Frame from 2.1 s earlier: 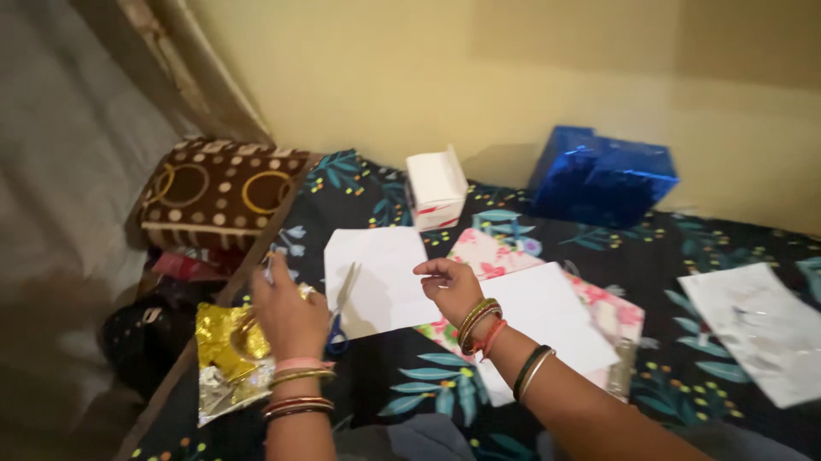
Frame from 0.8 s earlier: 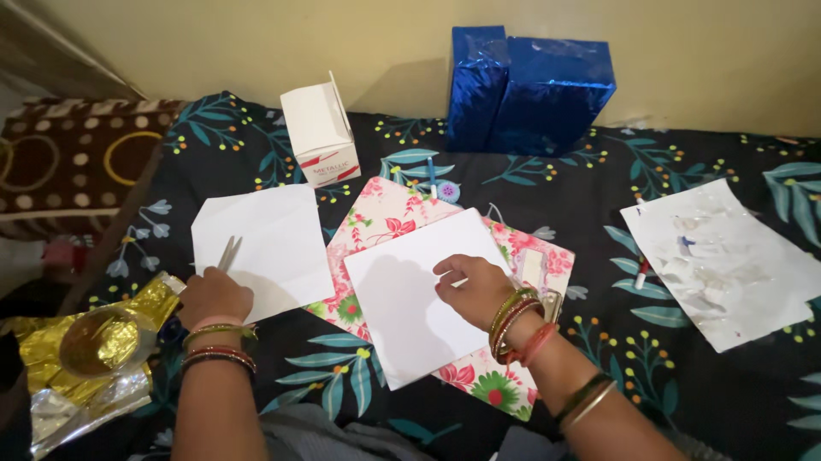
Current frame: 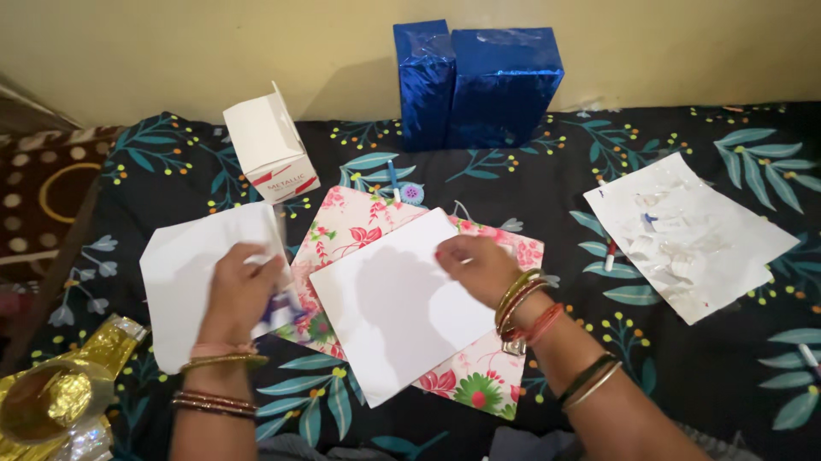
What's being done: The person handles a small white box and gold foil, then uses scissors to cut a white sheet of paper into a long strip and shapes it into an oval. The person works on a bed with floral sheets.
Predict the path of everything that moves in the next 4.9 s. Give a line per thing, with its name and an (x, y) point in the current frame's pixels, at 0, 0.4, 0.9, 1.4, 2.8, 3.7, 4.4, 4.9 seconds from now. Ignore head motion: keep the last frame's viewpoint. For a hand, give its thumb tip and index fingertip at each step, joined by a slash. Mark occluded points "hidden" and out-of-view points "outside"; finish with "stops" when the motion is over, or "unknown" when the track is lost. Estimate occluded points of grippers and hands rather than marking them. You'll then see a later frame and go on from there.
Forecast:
blue-handled scissors: (277, 292) (405, 243) (433, 226) (278, 209) (394, 209) (323, 210) (352, 223) (460, 299)
white paper sheet with trimmed corners: (205, 284) (205, 284) (205, 284) (205, 284) (384, 238) (444, 199) (450, 154) (514, 95)
left hand: (286, 262)/(278, 253) (365, 232)/(389, 238) (415, 274)/(426, 280) (313, 248)/(318, 249) (418, 245)/(431, 251) (376, 233)/(376, 223) (369, 251)/(388, 293) (472, 343)/(456, 347)
right hand: (439, 260)/(436, 255) (420, 263)/(403, 279) (439, 249)/(419, 250) (420, 271)/(406, 268) (435, 247)/(416, 251) (512, 192)/(491, 191) (483, 205)/(476, 199) (545, 171)/(530, 159)

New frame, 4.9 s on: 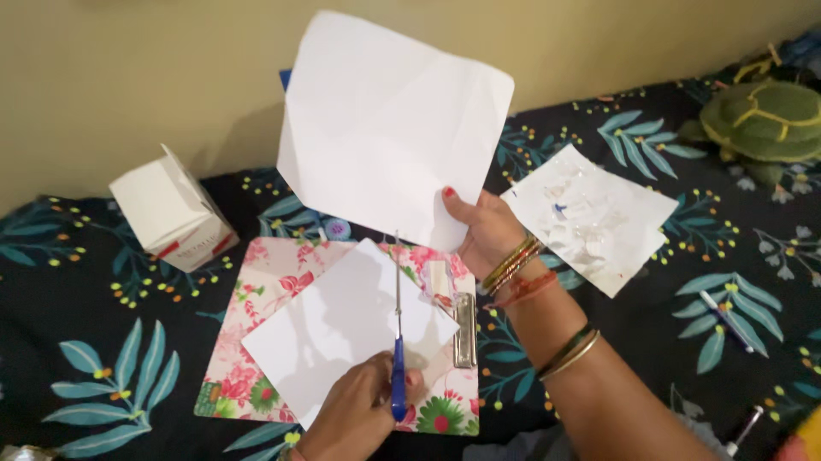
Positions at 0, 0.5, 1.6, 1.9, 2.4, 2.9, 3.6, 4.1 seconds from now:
blue-handled scissors: (398, 330) (408, 328) (401, 315) (401, 314) (404, 318) (404, 318) (407, 325) (408, 324)
white paper sheet with trimmed corners: (391, 132) (382, 147) (368, 172) (360, 160) (359, 159) (362, 160) (376, 152) (377, 148)
left hand: (415, 375)/(403, 382) (427, 375)/(404, 379) (418, 363)/(402, 380) (413, 369)/(409, 361) (418, 368)/(404, 368) (411, 367)/(409, 366) (414, 377)/(409, 369) (412, 373)/(404, 375)
right hand: (446, 192)/(432, 181) (444, 190)/(431, 183) (420, 216)/(409, 200) (420, 227)/(408, 200) (422, 230)/(408, 203) (422, 231)/(409, 206) (432, 224)/(419, 199) (434, 220)/(422, 196)

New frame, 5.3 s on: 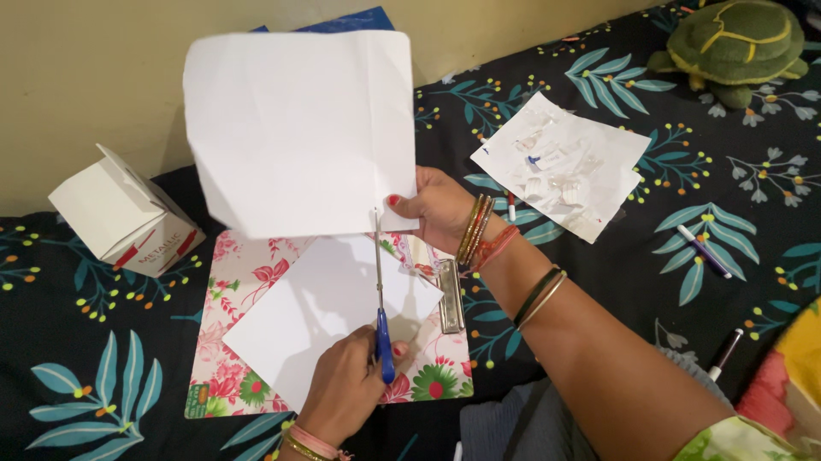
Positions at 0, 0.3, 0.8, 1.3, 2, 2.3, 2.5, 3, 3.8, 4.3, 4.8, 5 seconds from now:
blue-handled scissors: (380, 301) (378, 298) (373, 297) (370, 294) (368, 292) (366, 293) (359, 293) (368, 293) (365, 292) (361, 292) (360, 292) (372, 295)
white paper sheet with trimmed corners: (303, 134) (293, 141) (271, 154) (300, 167) (313, 174) (315, 181) (302, 197) (313, 193) (306, 217) (310, 228) (300, 233) (317, 239)
left hand: (403, 344)/(379, 358) (399, 341)/(384, 351) (403, 345)/(382, 351) (396, 333)/(374, 352) (390, 337)/(378, 346) (394, 334)/(375, 347) (386, 332)/(374, 343) (389, 335)/(380, 344) (394, 328)/(365, 346) (385, 328)/(376, 339) (384, 324)/(366, 348) (386, 336)/(370, 346)
right hand: (386, 204)/(372, 187) (384, 209)/(369, 192) (374, 219)/(359, 204) (373, 191)/(359, 196) (364, 208)/(351, 208) (360, 213)/(346, 214) (353, 225)/(341, 227) (366, 201)/(352, 204) (358, 211)/(345, 216) (351, 221)/(340, 225) (352, 222)/(341, 229) (368, 194)/(354, 205)

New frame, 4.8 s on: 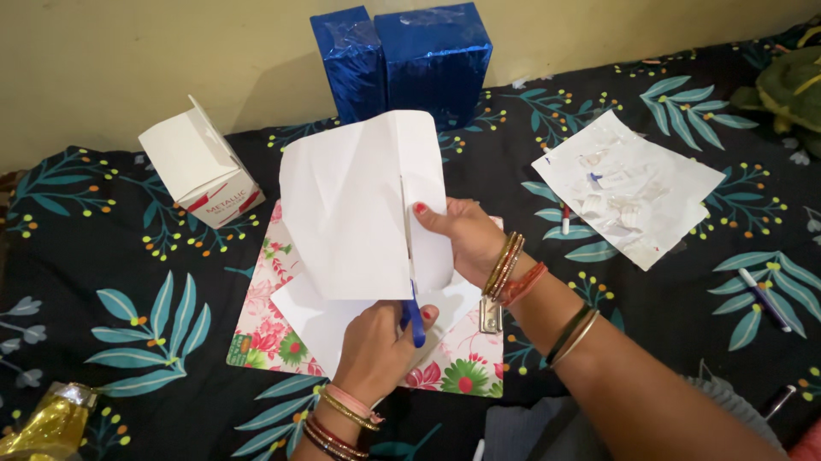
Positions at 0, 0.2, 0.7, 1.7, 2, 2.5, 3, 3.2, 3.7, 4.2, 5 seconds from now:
blue-handled scissors: (412, 275) (423, 281) (419, 279) (412, 270) (421, 276) (420, 274) (416, 272) (405, 268) (394, 259) (345, 260) (292, 252)
white paper sheet with trimmed corners: (366, 209) (383, 216) (374, 226) (352, 248) (365, 252) (356, 270) (350, 276) (341, 291) (63, 429) stops
long white paper strip: hidden hidden hidden hidden hidden hidden hidden hidden (446, 246) (436, 232) (407, 240)
left hand: (432, 311)/(408, 330) (432, 322)/(413, 329) (440, 318)/(414, 328) (435, 312)/(426, 305) (442, 315)/(417, 307) (444, 313)/(417, 322) (444, 314)/(425, 315) (438, 303)/(416, 316) (421, 290)/(413, 324) (401, 292)/(396, 301) (357, 273)/(358, 279)
right hand: (417, 206)/(403, 211) (437, 182)/(420, 190) (431, 190)/(411, 197) (418, 206)/(403, 214) (431, 191)/(414, 201) (425, 198)/(409, 203) (423, 201)/(406, 207) (411, 213)/(399, 223) (446, 179)/(416, 185) (451, 172)/(423, 168) (397, 261)/(393, 258)

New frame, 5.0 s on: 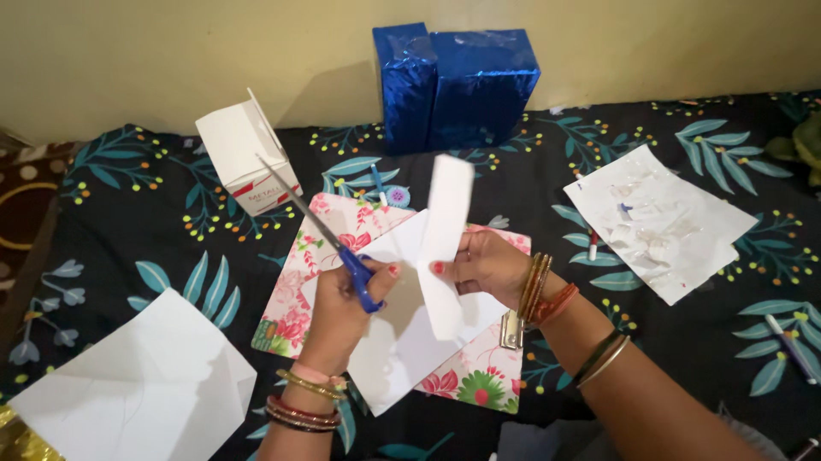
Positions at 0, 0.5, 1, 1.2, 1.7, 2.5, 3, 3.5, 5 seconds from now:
blue-handled scissors: (336, 245) (330, 240) (347, 250) (336, 248) (332, 252) (425, 273) (446, 282) (444, 280) (439, 275)
long white paper strip: (444, 246) (405, 247) (437, 293) (425, 283) (410, 265) (468, 175) (459, 176) (452, 181) (448, 184)
left hand: (396, 272)/(394, 278) (389, 263)/(390, 271) (412, 273)/(409, 291) (398, 264)/(398, 289) (393, 266)/(393, 282) (451, 302)/(429, 350) (472, 317)/(438, 354) (471, 312)/(442, 352) (466, 308)/(432, 350)
right hand: (434, 265)/(428, 262) (435, 266)/(428, 253) (441, 268)/(430, 264) (437, 259)/(432, 249) (427, 263)/(420, 258) (481, 204)/(471, 203) (468, 211)/(456, 211) (464, 215)/(456, 214) (460, 219)/(449, 216)

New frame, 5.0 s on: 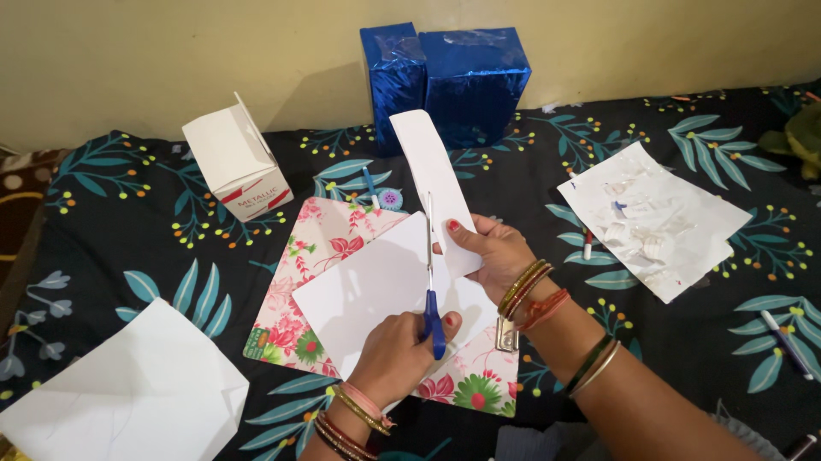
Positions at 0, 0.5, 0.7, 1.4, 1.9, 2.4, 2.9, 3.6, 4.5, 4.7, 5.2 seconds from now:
blue-handled scissors: (430, 283) (432, 288) (434, 289) (439, 289) (440, 289) (443, 292) (447, 294) (435, 283) (439, 286) stops
long white paper strip: (436, 191) (437, 191) (449, 180) (450, 179) (447, 180) (450, 182) (451, 191) (431, 183) (435, 189) (433, 185) (441, 198)
left hand: (457, 315)/(424, 358) (459, 319)/(429, 358) (461, 323)/(433, 360) (462, 324)/(428, 363) (463, 326)/(425, 362) (466, 327)/(435, 362) (466, 333)/(436, 368) (462, 319)/(437, 356) (464, 324)/(444, 357) (464, 322)/(437, 359) (463, 329)/(444, 349)
right hand: (449, 226)/(438, 222) (452, 224)/(441, 220) (462, 213)/(449, 212) (464, 212)/(452, 210) (466, 214)/(456, 211) (475, 215)/(464, 211) (483, 221)/(474, 218) (460, 221)/(459, 222) (463, 217)/(455, 220) (464, 217)/(457, 221) (479, 212)/(468, 218)

